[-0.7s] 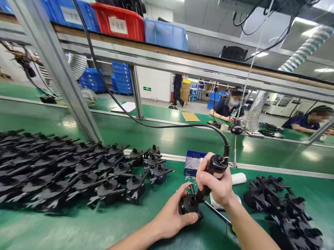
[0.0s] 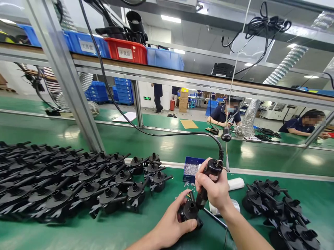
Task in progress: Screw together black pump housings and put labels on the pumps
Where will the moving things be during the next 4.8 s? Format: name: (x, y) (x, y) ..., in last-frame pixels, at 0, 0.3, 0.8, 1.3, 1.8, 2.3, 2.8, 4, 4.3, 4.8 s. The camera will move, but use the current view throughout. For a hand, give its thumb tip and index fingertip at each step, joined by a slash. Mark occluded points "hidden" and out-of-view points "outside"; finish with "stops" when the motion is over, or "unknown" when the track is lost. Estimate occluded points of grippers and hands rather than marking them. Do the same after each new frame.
black corded electric screwdriver: (208, 182) (213, 186) (189, 182) (190, 187) (203, 179) (179, 170) (185, 173) (185, 187) (185, 190) (297, 218)
black pump housing: (190, 212) (186, 208) (182, 205) (184, 209) (188, 213) (185, 209) (188, 213) (189, 215) (190, 217) (192, 227)
left hand: (156, 220)/(150, 189) (152, 233)/(142, 181) (148, 226)/(152, 193) (150, 228)/(151, 195) (159, 230)/(150, 188) (158, 229)/(157, 193) (159, 233)/(158, 196) (161, 232)/(159, 191) (160, 233)/(159, 194) unknown
right hand: (155, 169)/(159, 170) (165, 173)/(169, 173) (147, 185)/(151, 185) (145, 185)/(149, 186) (163, 168)/(166, 169) (142, 170)/(148, 172) (145, 168)/(150, 170) unknown

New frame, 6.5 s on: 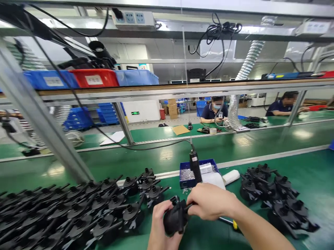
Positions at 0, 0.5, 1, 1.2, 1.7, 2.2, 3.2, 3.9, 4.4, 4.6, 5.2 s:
black corded electric screwdriver: (196, 169) (196, 169) (196, 169) (196, 169) (196, 169) (196, 169) (196, 169) (180, 163) (164, 183) (163, 186) (167, 180)
black pump housing: (176, 217) (256, 191) (227, 177) (218, 172) stops
black pump housing: (132, 216) (132, 216) (132, 216) (133, 204) (154, 219) (183, 214) (183, 214) (183, 214) (181, 216) (181, 215) (186, 214)
left hand: (140, 215)/(130, 202) (142, 210)/(133, 196) (133, 207)/(137, 207) (103, 196)/(111, 190) (117, 228)/(121, 217) (134, 211)/(138, 207) (137, 212)/(140, 219) (141, 223)/(141, 228) (138, 228)/(139, 232) (142, 234)/(139, 232) (148, 228)/(143, 224)
right hand: (153, 207)/(158, 210) (201, 173)/(201, 174) unknown

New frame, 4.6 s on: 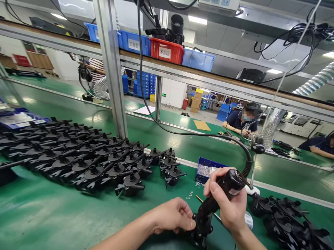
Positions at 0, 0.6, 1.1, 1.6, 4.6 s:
black corded electric screwdriver: (219, 197) (226, 194) (220, 195) (219, 196) (230, 212)
black pump housing: (201, 230) (206, 231) (206, 232) (207, 232) outside
left hand: (158, 225)/(149, 220) (160, 221)/(153, 214) stops
right hand: (171, 179)/(176, 176) (175, 179)/(179, 175) (168, 176)/(172, 175) (164, 177)/(167, 176) (163, 184)/(165, 179)

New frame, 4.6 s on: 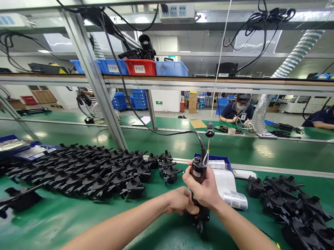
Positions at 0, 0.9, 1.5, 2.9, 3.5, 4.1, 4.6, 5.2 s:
black corded electric screwdriver: (198, 182) (187, 188) (194, 184) (201, 178) (202, 181) (209, 185) (210, 187) (212, 184)
black pump housing: (199, 215) (202, 226) (202, 215) (197, 210) (200, 211) (207, 218) (211, 221) (212, 220)
left hand: (156, 207)/(152, 202) (144, 186)/(150, 185) (146, 187)/(150, 187) (164, 211)/(155, 208) (163, 213)/(163, 211) (169, 218)/(161, 204) (167, 216)/(161, 207) (167, 216)/(162, 211)
right hand: (143, 171)/(147, 167) (144, 181)/(145, 171) (147, 176)/(150, 165) (153, 166)/(158, 160) (156, 180)/(156, 168) (166, 175)/(155, 165) (160, 174)/(155, 164) (157, 171)/(157, 166)

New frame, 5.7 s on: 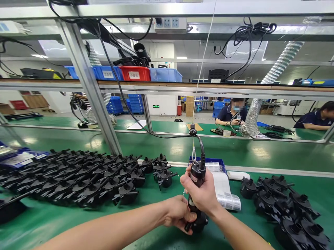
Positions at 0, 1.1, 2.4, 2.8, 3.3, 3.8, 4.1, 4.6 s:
black corded electric screwdriver: (195, 186) (190, 185) (193, 176) (193, 184) (188, 182) stops
black pump housing: (198, 219) (192, 215) (182, 210) (182, 210) (181, 210) (179, 209) (179, 208) (176, 205)
left hand: (159, 218)/(157, 212) (156, 217)/(156, 201) (135, 188)/(138, 194) (153, 208)/(146, 210) (146, 210)/(144, 211) (156, 215)/(147, 213) stops
right hand: (139, 174)/(146, 171) (138, 176)/(142, 170) (152, 165)/(156, 163) (146, 175)/(149, 168) (143, 177)/(147, 171) stops

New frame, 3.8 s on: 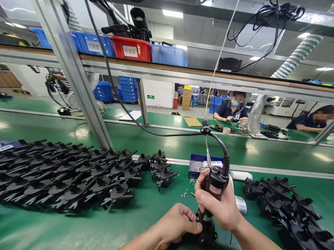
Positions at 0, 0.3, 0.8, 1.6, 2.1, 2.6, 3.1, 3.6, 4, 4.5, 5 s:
black corded electric screwdriver: (212, 194) (214, 193) (213, 194) (212, 190) (215, 183) (211, 197) (217, 187) (216, 186) (215, 186) (215, 187) (214, 184)
black pump housing: (207, 232) (209, 232) (207, 231) (208, 227) (208, 227) (208, 227) (208, 227) (208, 227) (209, 224) (210, 223) (203, 228)
left hand: (164, 224)/(152, 220) (163, 226)/(152, 220) (164, 225)/(152, 222) (159, 204)/(152, 210) (146, 192)/(148, 195) (149, 192)/(151, 196) (156, 215)/(152, 218) (150, 208)/(154, 210) (165, 218)/(154, 215) (165, 216)/(153, 215) (174, 242)/(169, 204)
right hand: (154, 187)/(157, 177) (157, 184)/(158, 178) (155, 186)/(159, 180) (155, 182)/(156, 177) (157, 169)/(162, 169) (150, 192)/(153, 186) (161, 173)/(165, 172) (161, 174)/(163, 172) stops

